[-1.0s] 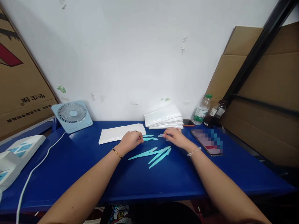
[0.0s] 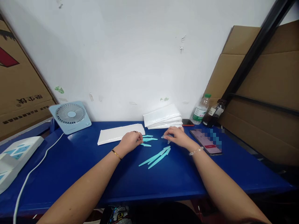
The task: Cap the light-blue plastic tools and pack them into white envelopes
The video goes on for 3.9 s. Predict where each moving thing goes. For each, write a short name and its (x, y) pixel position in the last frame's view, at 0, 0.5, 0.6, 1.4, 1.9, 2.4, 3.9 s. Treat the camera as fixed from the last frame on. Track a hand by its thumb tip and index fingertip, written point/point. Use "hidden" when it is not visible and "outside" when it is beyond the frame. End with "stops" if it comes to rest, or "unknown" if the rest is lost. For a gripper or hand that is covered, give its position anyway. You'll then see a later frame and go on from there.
light-blue plastic tool: (152, 159) (151, 150) (151, 147) hidden hidden hidden hidden
light-blue plastic tool: (157, 156) (157, 156) (157, 156) (152, 150) (150, 141) hidden hidden
light-blue plastic tool: (159, 159) (159, 159) (159, 159) (159, 159) (159, 159) (155, 155) (152, 150)
left hand: (143, 142)/(142, 141) (155, 153)/(150, 152) (153, 149)/(149, 151) (152, 148)/(150, 151) (147, 142)/(144, 144) (155, 160)/(152, 155) (145, 149)/(146, 152)
right hand: (164, 137)/(165, 138) (161, 152)/(162, 150) (161, 148)/(163, 148) (163, 147)/(164, 148) (165, 139)/(167, 141) (168, 158)/(168, 156) (166, 148)/(164, 149)

